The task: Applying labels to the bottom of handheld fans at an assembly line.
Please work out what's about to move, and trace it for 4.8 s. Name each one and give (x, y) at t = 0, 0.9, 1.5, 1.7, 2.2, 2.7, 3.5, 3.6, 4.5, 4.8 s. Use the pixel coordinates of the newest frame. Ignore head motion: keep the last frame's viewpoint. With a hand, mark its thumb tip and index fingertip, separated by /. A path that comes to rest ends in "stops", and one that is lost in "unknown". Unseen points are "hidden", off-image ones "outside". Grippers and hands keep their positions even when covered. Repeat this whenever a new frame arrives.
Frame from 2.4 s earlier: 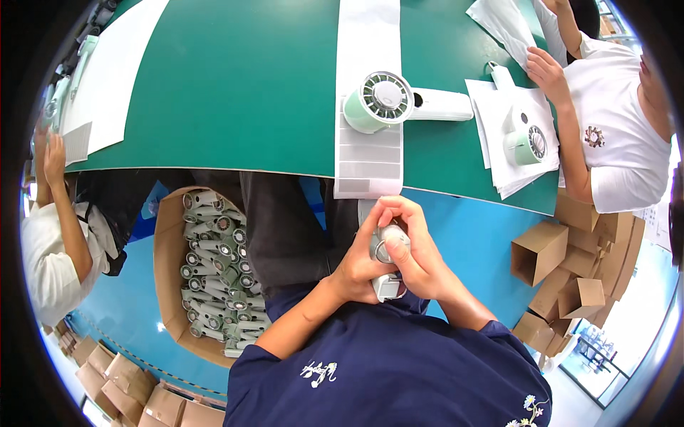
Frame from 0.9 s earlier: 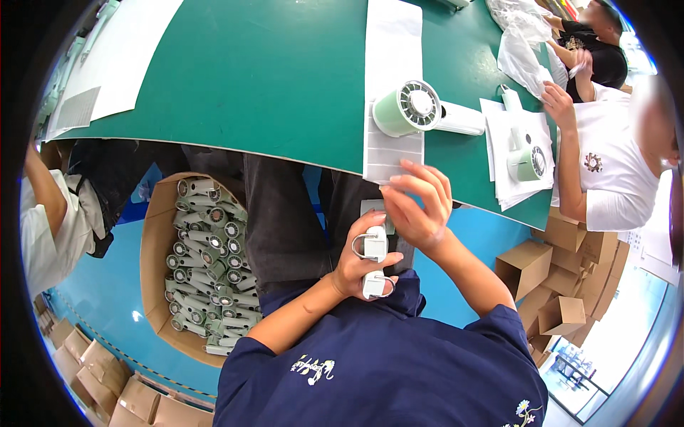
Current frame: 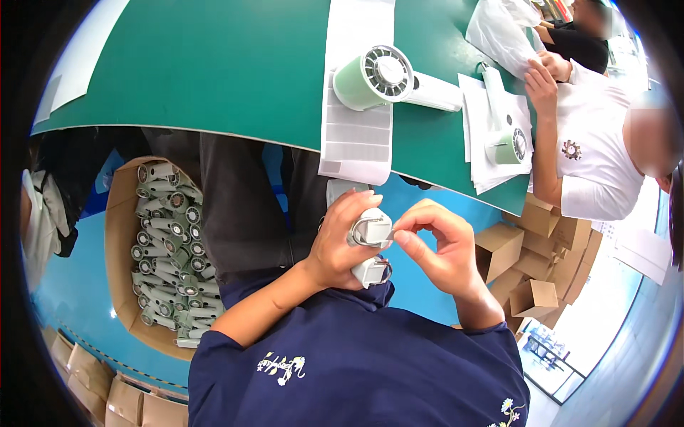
right hand: (395, 239)/(397, 228) (389, 230)/(391, 221) (387, 228)/(390, 219) (387, 227)/(391, 217) (385, 227)/(390, 216) (387, 227)/(389, 217) (402, 204)/(415, 198) (424, 196)/(442, 189) (380, 279)/(382, 272) (374, 275)/(377, 269)

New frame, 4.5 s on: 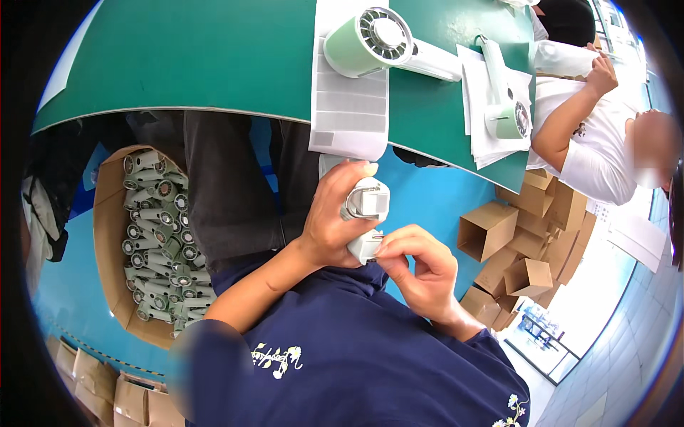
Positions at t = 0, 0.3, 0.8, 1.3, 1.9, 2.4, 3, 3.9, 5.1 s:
pair of mint handheld fans: (366, 216) (366, 213) (364, 212) (368, 211) (369, 213) (367, 212) (304, 243) hidden hidden
left hand: (382, 238)/(380, 213) (383, 237)/(382, 211) (383, 236)/(379, 210) (388, 234)/(383, 210) (384, 236)/(383, 210) (383, 236)/(379, 214) (339, 266)/(347, 236) unknown
right hand: (379, 260)/(381, 253) (373, 256)/(376, 249) (368, 254)/(373, 250) (369, 249)/(373, 244) (368, 252)/(371, 238) (370, 258)/(365, 244) (439, 166)/(449, 144) (400, 153)/(397, 143) (431, 124)/(423, 115)

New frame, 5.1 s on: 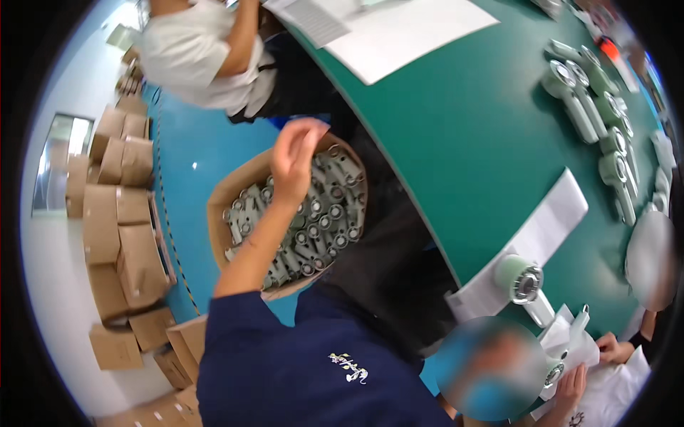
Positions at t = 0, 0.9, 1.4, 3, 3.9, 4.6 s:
pair of mint handheld fans: hidden (307, 196) (310, 197) (409, 333) (406, 327) (409, 325)
left hand: (318, 138)/(322, 133) (323, 205)/(305, 204) (325, 209)/(311, 207) (408, 353)/(422, 346) (400, 353)/(418, 339) (402, 349)/(419, 337)
right hand: (507, 338)/(509, 329) (531, 371)/(537, 361) (528, 373)/(533, 364) (446, 344)/(469, 331) (459, 300)/(465, 298) (468, 304)/(487, 288)

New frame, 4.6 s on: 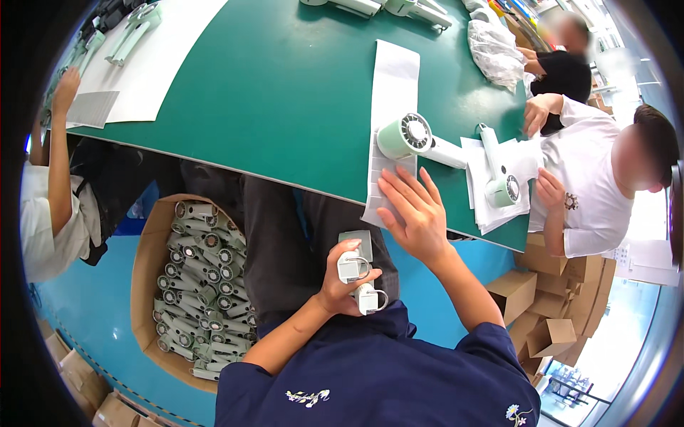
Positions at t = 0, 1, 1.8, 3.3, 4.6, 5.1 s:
pair of mint handheld fans: (359, 273) (372, 271) (370, 270) (388, 271) stops
left hand: (376, 296)/(377, 273) (386, 292)/(389, 269) (382, 295)/(388, 269) (398, 292)/(400, 266) (399, 292)/(400, 266) (397, 296)/(401, 273)
right hand: (383, 209)/(385, 182) (383, 211)/(382, 198) (381, 211)/(380, 204) (397, 271)/(393, 262) (394, 266)/(394, 253) (427, 253)/(430, 242)

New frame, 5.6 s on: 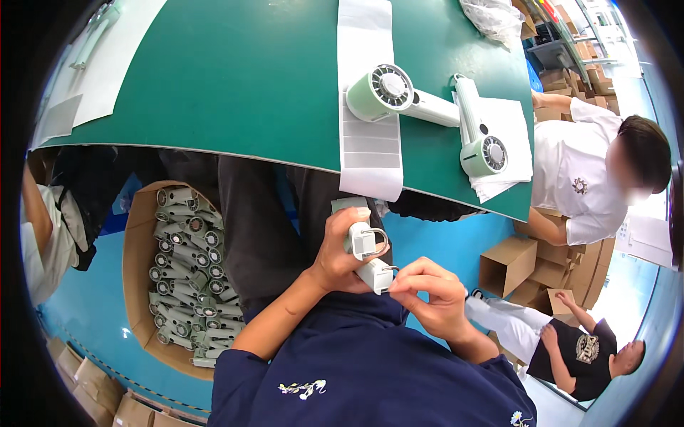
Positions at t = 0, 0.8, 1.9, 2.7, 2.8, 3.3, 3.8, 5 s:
pair of mint handheld fans: (366, 250) (366, 247) (369, 248) (363, 244) (363, 243) (272, 241) outside outside
left hand: (386, 273)/(387, 247) (383, 274)/(387, 245) (386, 273)/(387, 245) (381, 269)/(382, 242) (384, 267)/(382, 240) (325, 274)/(318, 246) outside (184, 301)/(183, 300)
right hand: (390, 296)/(391, 290) (386, 287)/(384, 281) (385, 285)/(380, 279) (367, 293)/(373, 268) (365, 296)/(379, 262) (402, 206)/(410, 180) (395, 177)/(396, 170) (427, 152)/(427, 135)

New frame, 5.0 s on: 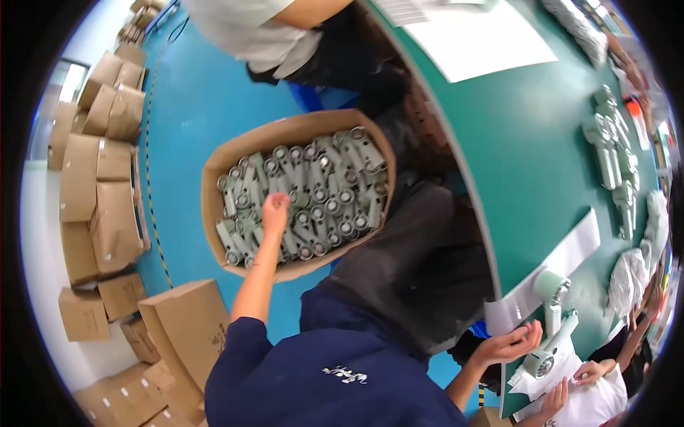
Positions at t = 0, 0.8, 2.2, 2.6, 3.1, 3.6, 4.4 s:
pair of mint handheld fans: hidden (293, 243) (442, 324) (450, 327) (451, 339) stops
left hand: (277, 197)/(275, 194) (303, 241)/(282, 241) (446, 313)/(436, 329) (461, 312)/(450, 324) (446, 363)/(473, 337) (455, 345)/(462, 327) (422, 360)/(469, 321)
right hand: (525, 327)/(533, 318) (541, 317)/(548, 311) (391, 355)/(414, 346) (436, 344)/(441, 342) (450, 346)/(454, 336) (464, 362)/(473, 337) (444, 348)/(476, 342)

